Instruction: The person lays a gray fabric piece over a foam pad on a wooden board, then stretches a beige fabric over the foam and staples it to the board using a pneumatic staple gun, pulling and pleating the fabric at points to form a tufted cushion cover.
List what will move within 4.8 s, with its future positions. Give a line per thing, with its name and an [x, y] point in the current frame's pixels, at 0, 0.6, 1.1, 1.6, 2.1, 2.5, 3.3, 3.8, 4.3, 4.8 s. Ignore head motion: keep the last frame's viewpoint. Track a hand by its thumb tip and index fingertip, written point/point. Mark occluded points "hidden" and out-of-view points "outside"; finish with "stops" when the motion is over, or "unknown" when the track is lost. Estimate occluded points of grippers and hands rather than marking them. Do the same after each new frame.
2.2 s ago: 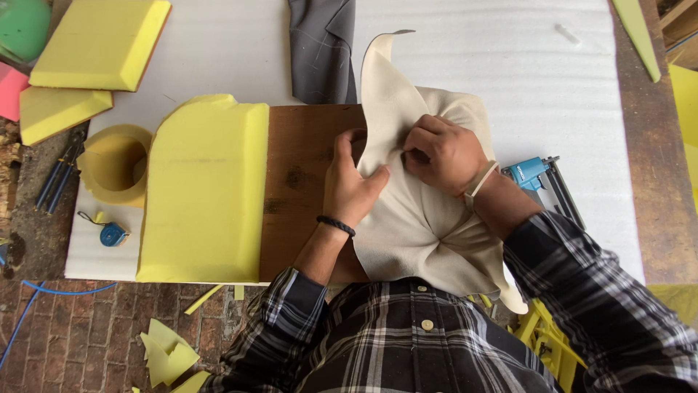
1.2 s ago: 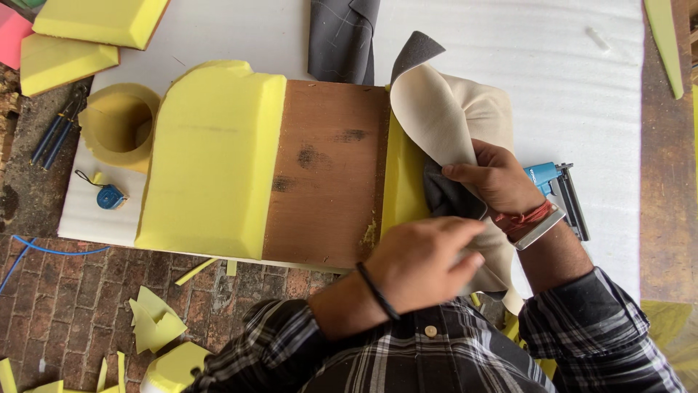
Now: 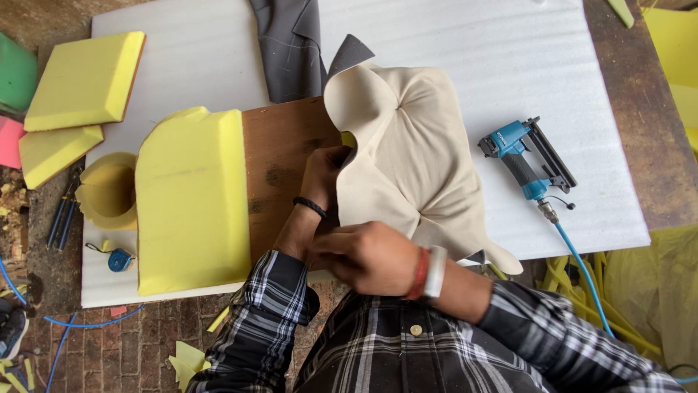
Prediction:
beige fabric with gray backing: [406, 164] [406, 165] [400, 165] [400, 172] [397, 164] [396, 130] [399, 161] [361, 154] [161, 68] [161, 68]
left hand: [360, 159]/[360, 160] [356, 158]/[357, 156] [363, 154]/[364, 155] [363, 147]/[365, 151] [331, 146]/[344, 151] [347, 154]/[341, 149] [354, 147]/[351, 143] [264, 152]/[265, 144] [166, 121]/[170, 120] [213, 129]/[215, 130]
right hand: [334, 261]/[317, 245] [397, 196]/[406, 197] [404, 197]/[403, 197] [409, 138]/[401, 140] [383, 153]/[372, 146] [326, 197]/[317, 142] [362, 145]/[361, 136] [378, 134]/[374, 113] [184, 185]/[184, 178] [198, 189]/[202, 186]

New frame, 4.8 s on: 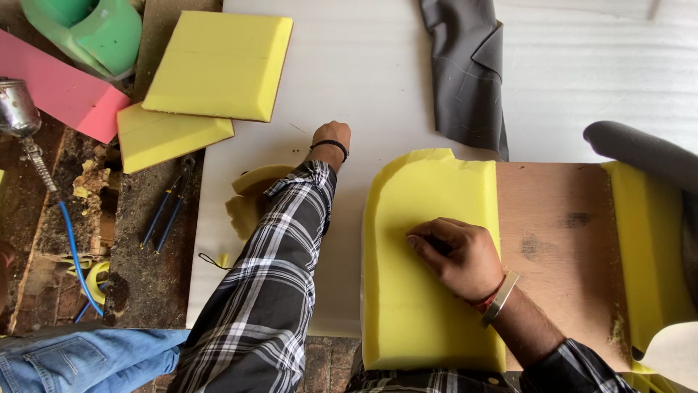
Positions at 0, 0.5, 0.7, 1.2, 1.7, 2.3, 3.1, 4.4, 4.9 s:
beige fabric with gray backing: [665, 175] [665, 175] [665, 175] [665, 175] [669, 237] [696, 249] outside outside [682, 268]
left hand: [337, 141]/[336, 142] [435, 198]/[429, 202] [524, 258]/[513, 256] [692, 315]/[678, 314] [577, 223]/[574, 217] [606, 235]/[602, 236] [617, 241]/[601, 243] [610, 255]/[618, 244] [600, 253]/[599, 244]
right hand: [414, 242]/[413, 237] [490, 251]/[489, 236] [535, 283]/[537, 271] outside [633, 227]/[637, 203] [627, 233]/[628, 214] [631, 257]/[633, 225] [640, 265]/[645, 248] outside

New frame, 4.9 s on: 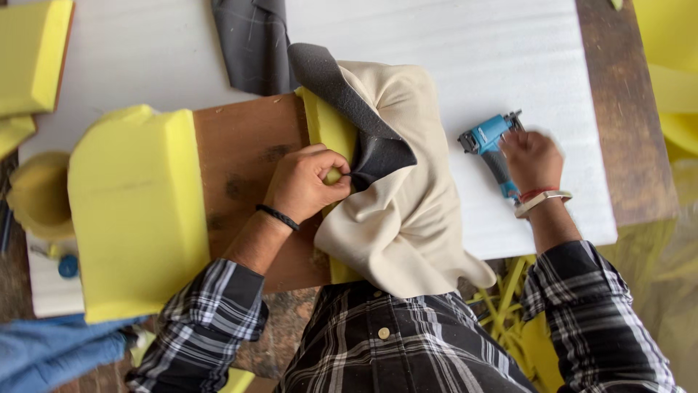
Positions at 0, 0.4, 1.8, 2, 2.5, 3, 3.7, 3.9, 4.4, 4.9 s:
beige fabric with gray backing: [393, 180] [377, 166] [389, 181] [390, 182] [389, 168] [395, 177] [375, 168] [368, 169] [373, 162] [354, 160]
blue pneumatic staple gun: [496, 147] [511, 127] [413, 141] [413, 146] [429, 114] [407, 139] [488, 107] [520, 98] [482, 140] [482, 140]
left hand: [346, 179]/[343, 170] [339, 166]/[333, 156] [373, 219]/[380, 210] [388, 228]/[390, 217] [385, 225]/[390, 211] [390, 227]/[395, 203] [358, 219]/[370, 199] [324, 243]/[337, 234] [340, 138]/[315, 122] [292, 112]/[279, 125]
right hand: [493, 146]/[505, 142] [496, 139]/[532, 108] [451, 171]/[461, 154] [452, 175]/[467, 161] [451, 151]/[463, 132] [433, 162]/[459, 151] [476, 140]/[477, 112] [504, 115]/[516, 122] [446, 116]/[445, 94] [375, 206]/[357, 156]

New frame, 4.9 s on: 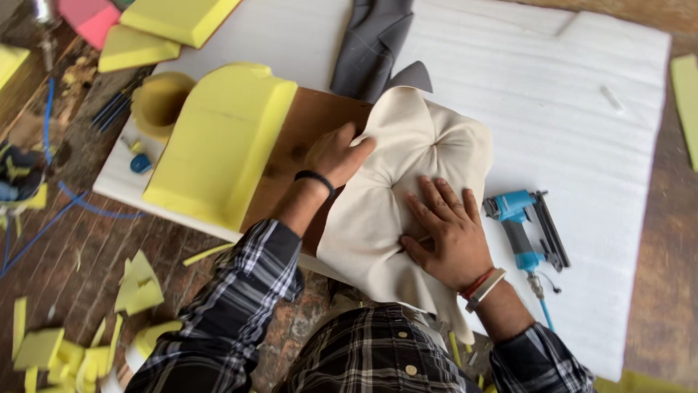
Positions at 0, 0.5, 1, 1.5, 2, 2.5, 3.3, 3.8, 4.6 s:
beige fabric with gray backing: [406, 196] [417, 208] [415, 197] [399, 176] [407, 188] [395, 175] stops
left hand: [372, 139]/[355, 145] [393, 114]/[376, 104] [337, 233]/[324, 209] [435, 264]/[419, 210] [413, 272]/[406, 228] [217, 149]/[221, 144] [245, 87]/[244, 89] [238, 75]/[241, 80] [412, 212]/[410, 207]
right hand: [404, 243]/[408, 195] [411, 257]/[445, 211] [448, 300]/[435, 273] [487, 238]/[448, 241] [496, 167]/[538, 137] [252, 146]/[240, 119] [214, 115]/[216, 110] [233, 113]/[235, 101] [440, 264]/[444, 232]

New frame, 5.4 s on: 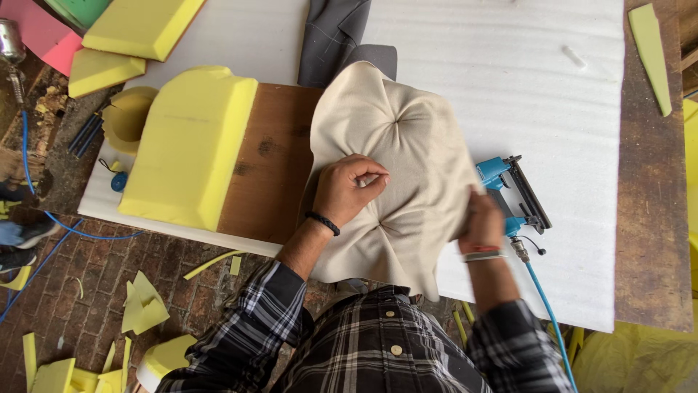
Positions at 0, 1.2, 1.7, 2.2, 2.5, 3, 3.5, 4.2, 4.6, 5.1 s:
beige fabric with gray backing: [390, 180] [333, 184] [343, 178] [345, 177] [352, 175] [357, 176] [361, 174] [368, 162] stops
left hand: [386, 179]/[384, 176] [360, 185]/[366, 180] [372, 178]/[379, 171] [376, 178]/[385, 168] [377, 178]/[386, 167] [373, 177]/[384, 164] [318, 164]/[332, 145] [405, 186]/[404, 176] [408, 183]/[408, 179] [412, 189]/[413, 177]
right hand: [473, 186]/[466, 182] [420, 69]/[416, 51] [397, 174]/[392, 174] [405, 177]/[401, 182] [410, 180]/[409, 185] [412, 183]/[414, 188] [415, 176]/[413, 184] [414, 178]/[414, 187] [430, 185]/[427, 184] [420, 178]/[419, 190]

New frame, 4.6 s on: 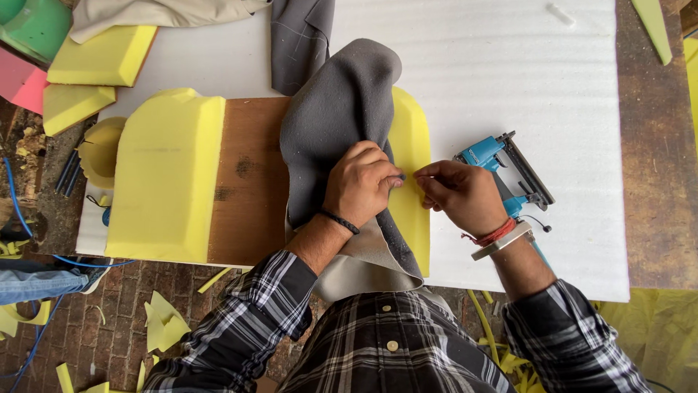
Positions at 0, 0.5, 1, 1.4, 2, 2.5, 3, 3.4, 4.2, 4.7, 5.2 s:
beige fabric with gray backing: [344, 169] [345, 171] [344, 164] [342, 166] [354, 168] [360, 167] [361, 165] [363, 163] [362, 170] stops
blue pneumatic staple gun: [504, 169] [504, 169] [504, 169] [493, 163] [448, 169] [453, 166] [462, 168] [457, 165] [438, 162] [451, 171] [434, 170]
left hand: [396, 177]/[394, 174] [399, 184]/[399, 172] [399, 182]/[401, 174] [397, 178]/[397, 173] [408, 179]/[403, 170] [413, 183]/[408, 176] [409, 182]/[408, 181] [411, 183]/[408, 183] [406, 178]/[406, 183] [401, 175]/[401, 182] [402, 180]/[403, 184]
right hand: [418, 177]/[415, 176] [408, 171]/[409, 183] [478, 175]/[486, 170] [485, 190]/[505, 160] [489, 205]/[482, 178] [501, 197]/[512, 180] [509, 207]/[515, 184] [505, 202]/[515, 184] [495, 194]/[505, 177] [500, 203]/[523, 189] [492, 200]/[498, 183]

